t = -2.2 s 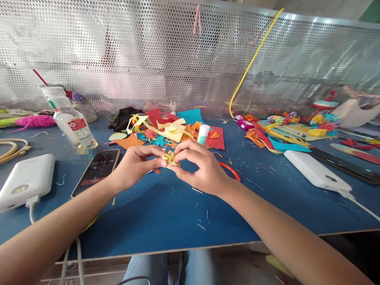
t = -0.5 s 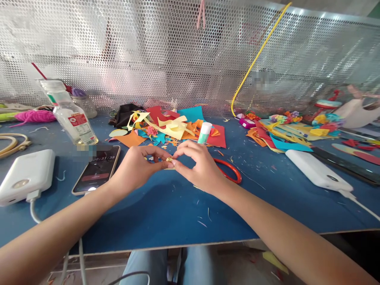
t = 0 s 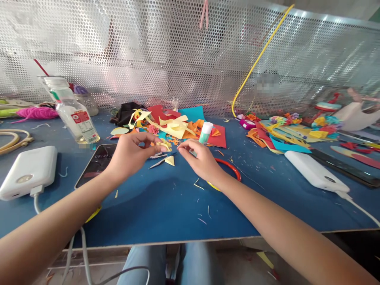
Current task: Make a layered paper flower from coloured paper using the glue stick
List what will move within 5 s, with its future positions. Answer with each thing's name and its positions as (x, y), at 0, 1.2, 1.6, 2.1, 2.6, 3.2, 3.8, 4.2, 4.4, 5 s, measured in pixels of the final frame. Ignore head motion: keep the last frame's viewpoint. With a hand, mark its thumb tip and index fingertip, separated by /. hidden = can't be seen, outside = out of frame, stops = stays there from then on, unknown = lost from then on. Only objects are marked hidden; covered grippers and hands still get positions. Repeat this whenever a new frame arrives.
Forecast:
yellow paper flower: (166, 146) (179, 148) (181, 152) (173, 152) (171, 162) (176, 155) (178, 160) (175, 158) stops
yellow paper petal: (170, 161) (166, 151) (168, 154) hidden hidden hidden hidden hidden hidden hidden
left hand: (166, 148)/(161, 146) (165, 147)/(165, 148) (173, 155)/(172, 152) (173, 158)/(175, 155) (169, 153)/(170, 153) (176, 155)/(169, 152) (179, 161)/(174, 155) (176, 154)/(170, 150) (174, 152)/(167, 147) (173, 154)/(171, 148)
right hand: (179, 150)/(176, 150) (184, 146)/(181, 140) (178, 154)/(177, 144) (176, 155)/(171, 150) (170, 164)/(172, 163) (172, 158)/(177, 154) (172, 163)/(177, 155) (175, 159)/(174, 150) (176, 157)/(175, 154) (178, 154)/(178, 157)

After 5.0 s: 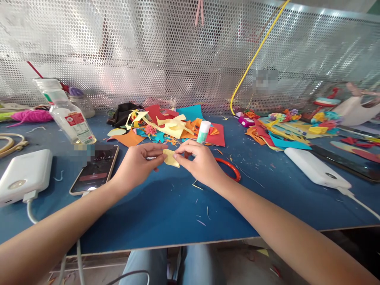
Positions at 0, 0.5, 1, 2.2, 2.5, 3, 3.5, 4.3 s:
yellow paper flower: (170, 158) (170, 163) (169, 166) (173, 152) (172, 151) (171, 154) (172, 155) (172, 160)
left hand: (170, 155)/(168, 149) (171, 163)/(168, 161) (172, 168)/(166, 167) (170, 164)/(164, 158) (170, 159)/(160, 150) (171, 161)/(166, 157) (167, 160)/(172, 157) (168, 159)/(170, 146)
right hand: (175, 155)/(175, 157) (172, 161)/(171, 161) (170, 164)/(170, 167) (174, 159)/(174, 145) (174, 160)/(174, 144) (173, 163)/(171, 152) (173, 162)/(171, 145) (176, 154)/(175, 155)

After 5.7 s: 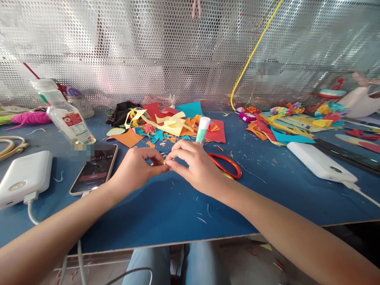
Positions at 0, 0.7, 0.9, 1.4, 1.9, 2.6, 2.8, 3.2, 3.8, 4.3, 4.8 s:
yellow paper flower: (167, 163) (165, 148) (169, 145) (170, 147) (168, 153) (169, 161) (175, 156) (178, 155) (178, 155) (177, 155) (173, 158)
yellow paper petal: hidden hidden hidden hidden hidden hidden (141, 157) (136, 160) (150, 168) (164, 166) (169, 168)
left hand: (171, 165)/(164, 167) (165, 160)/(161, 160) (169, 165)/(171, 157) (164, 154)/(163, 150) (167, 159)/(166, 154) (167, 158)/(169, 144) (149, 139)/(152, 130) (144, 163)/(144, 159) (151, 164)/(156, 164) (165, 161)/(166, 159) (172, 161)/(172, 160)
right hand: (170, 161)/(168, 164) (174, 156)/(167, 147) (179, 150)/(172, 146) (181, 149)/(176, 151) (171, 159)/(170, 154) (171, 156)/(171, 157) (176, 150)/(177, 154) (180, 150)/(183, 155) (181, 149)/(183, 154) (178, 150)/(181, 155) (174, 151)/(176, 157)

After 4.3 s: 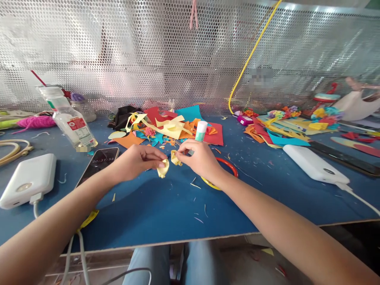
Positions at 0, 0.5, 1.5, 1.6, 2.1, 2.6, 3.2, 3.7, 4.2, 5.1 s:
yellow paper flower: (176, 158) (172, 160) (168, 164) (167, 164) (170, 166) (169, 165) (168, 165) (171, 160) (170, 158) (168, 157)
left hand: (164, 163)/(165, 162) (171, 163)/(171, 162) (166, 158)/(162, 154) (166, 159)/(164, 151) (170, 163)/(171, 156) (169, 163)/(168, 159) (170, 167)/(164, 165) (170, 163)/(166, 162) (168, 161)/(169, 159) (166, 160)/(166, 155)
right hand: (177, 153)/(179, 157) (173, 154)/(175, 159) (168, 155)/(170, 161) (168, 157)/(170, 162) (170, 158)/(174, 165) (171, 160)/(173, 163) (171, 161)/(173, 163) (171, 157)/(172, 159) (172, 158)/(170, 157) (178, 158)/(164, 150)

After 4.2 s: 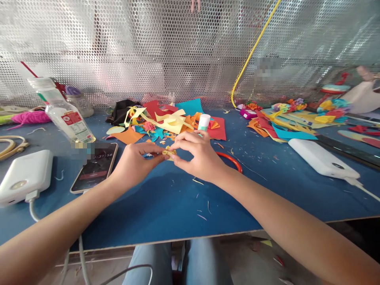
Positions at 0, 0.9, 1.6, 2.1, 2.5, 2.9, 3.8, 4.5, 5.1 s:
yellow paper flower: (170, 154) (168, 152) (170, 149) (170, 155) (169, 153) (171, 159) (172, 161) (171, 161) (168, 154)
left hand: (168, 157)/(169, 155) (166, 155)/(166, 150) (166, 154)/(160, 150) (166, 158)/(163, 157) (166, 159)/(164, 159) (167, 162)/(167, 160) (169, 158)/(169, 160) (167, 158)/(169, 161) (168, 158)/(166, 161)
right hand: (173, 154)/(171, 152) (178, 154)/(163, 145) (172, 153)/(175, 150) (170, 158)/(173, 156) (174, 154)/(169, 148) (173, 154)/(169, 154) (173, 154)/(172, 156) stops

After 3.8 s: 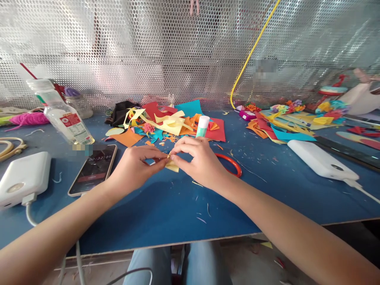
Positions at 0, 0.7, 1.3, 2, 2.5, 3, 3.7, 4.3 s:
yellow paper flower: (172, 163) (170, 163) (168, 156) (167, 156) (164, 157) (165, 159) (169, 161) (168, 162)
left hand: (169, 160)/(169, 162) (167, 160)/(169, 163) (167, 160)/(166, 163) (159, 141)/(165, 147) (163, 151)/(164, 148) (165, 151)/(163, 153) (168, 158)/(169, 153) (168, 161)/(169, 160)
right hand: (173, 156)/(171, 158) (171, 158)/(172, 160) (173, 157)/(172, 161) (180, 153)/(172, 161) (173, 158)/(172, 159) (171, 159)/(170, 160) stops

